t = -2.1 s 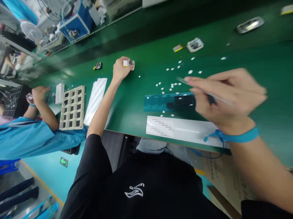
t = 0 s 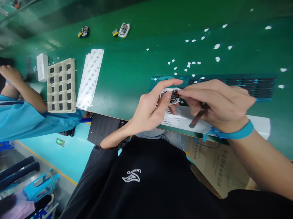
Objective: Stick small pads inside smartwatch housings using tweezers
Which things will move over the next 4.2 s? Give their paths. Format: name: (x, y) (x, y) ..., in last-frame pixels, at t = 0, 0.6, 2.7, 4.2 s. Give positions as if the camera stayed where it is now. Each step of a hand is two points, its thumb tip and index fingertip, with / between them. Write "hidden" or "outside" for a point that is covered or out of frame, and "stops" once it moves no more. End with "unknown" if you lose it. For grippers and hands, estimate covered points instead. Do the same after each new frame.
metal tweezers: (198, 117) (221, 113) hidden (206, 99)
white smartwatch housing with battery: (171, 96) (178, 99) (177, 96) (170, 97)
left hand: (173, 93)/(183, 85) (180, 95)/(188, 84) (177, 89)/(182, 88) (174, 92)/(178, 91)
right hand: (189, 93)/(178, 94) (191, 93)/(188, 95) unknown

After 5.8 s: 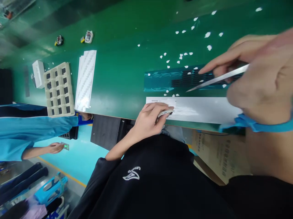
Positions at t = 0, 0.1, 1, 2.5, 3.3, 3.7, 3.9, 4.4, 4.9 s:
metal tweezers: hidden (235, 78) (216, 97) (219, 100) (219, 82) (219, 76) (219, 73) (256, 53) hidden
white smartwatch housing with battery: (166, 113) (166, 112) (163, 109) (176, 107) (176, 98) (180, 97) (179, 98) (178, 110) (154, 85)
left hand: (167, 114)/(171, 110) (165, 113)/(170, 109) (166, 110)/(168, 108) (185, 115)/(190, 96) (171, 100)/(180, 93) (174, 97)/(180, 96) (173, 98)/(178, 98) (179, 101)/(184, 105) (156, 82)/(153, 87)

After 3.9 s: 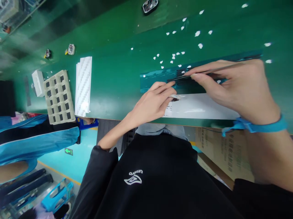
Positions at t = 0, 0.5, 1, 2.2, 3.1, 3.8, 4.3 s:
metal tweezers: (211, 71) (240, 51) hidden (194, 124) (209, 114) (200, 116) hidden
white smartwatch housing with battery: (173, 99) (172, 109) (150, 86) (154, 89) (92, 39) stops
black smartwatch housing: (150, 6) (150, 6) (150, 6) hidden (127, 20) (151, 30) hidden
small black pad strip: hidden (199, 43) hidden (157, 97) hidden hidden hidden
left hand: (169, 98)/(174, 97) (173, 101)/(179, 104) (151, 84)/(148, 89) (159, 86)/(152, 78) (129, 25)/(130, 19) (152, 24)/(159, 19) unknown
right hand: (191, 76)/(185, 82) (251, 51)/(220, 48) unknown

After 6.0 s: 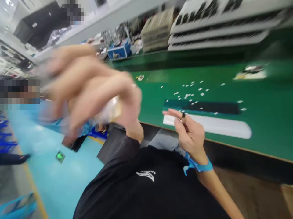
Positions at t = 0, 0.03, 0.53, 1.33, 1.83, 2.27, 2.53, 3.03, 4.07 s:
metal tweezers: (183, 118) (176, 125) (155, 140) (183, 125) (199, 117) (192, 125) (191, 126) (190, 127) (195, 122)
white smartwatch housing with battery: hidden hidden hidden (171, 117) (178, 118) (178, 119) (176, 118) (174, 120) (172, 122)
right hand: (175, 122)/(169, 116) (168, 124)/(162, 116) (153, 140)/(147, 126) (178, 114)/(177, 106) (182, 113)/(180, 112) (183, 119)/(175, 109) (181, 120)/(174, 111) (176, 123)/(175, 116) (184, 114)/(179, 111)

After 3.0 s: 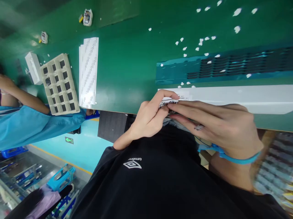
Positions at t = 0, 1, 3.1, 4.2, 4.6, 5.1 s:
metal tweezers: (198, 127) (208, 113) (248, 97) (265, 88) (261, 102) (257, 107)
white smartwatch housing with battery: (168, 104) (165, 108) (183, 109) (184, 99) (199, 108) (199, 109)
small white pad: hidden hidden hidden (204, 95) (191, 108) (191, 110)
left hand: (168, 104)/(178, 101) (175, 101)/(174, 105) (176, 107)/(186, 101) (193, 101)/(196, 96) (218, 118)/(216, 99) (221, 120)/(218, 99)
right hand: (173, 113)/(171, 106) (188, 94)/(178, 91) (229, 90)/(218, 94) (278, 75)/(238, 88) (248, 94)/(224, 101) (245, 92)/(222, 102)

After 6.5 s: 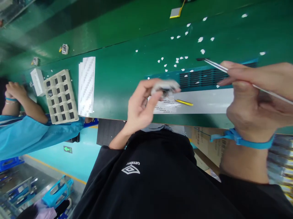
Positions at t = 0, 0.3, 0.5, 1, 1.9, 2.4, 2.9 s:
metal tweezers: (247, 82) (201, 121) (188, 123) (177, 119) (176, 123) (176, 122) (198, 124)
white smartwatch housing with battery: (165, 89) (159, 87) (160, 88) (161, 88) (161, 89) (160, 88) (164, 93)
small black pad strip: (201, 59) (168, 94) (163, 98) (162, 95) (161, 98) (160, 98) hidden
left hand: (159, 89)/(168, 82) (157, 87)/(159, 92) (159, 88)/(159, 92) (158, 90)/(157, 94) (160, 90)/(157, 95) (159, 91)/(158, 91) (163, 93)/(157, 92)
right hand: (222, 78)/(219, 72) (184, 111)/(179, 107) (180, 116)/(166, 115) (171, 115)/(164, 117) (171, 117)/(160, 115) (173, 116)/(159, 112) (186, 120)/(187, 111)

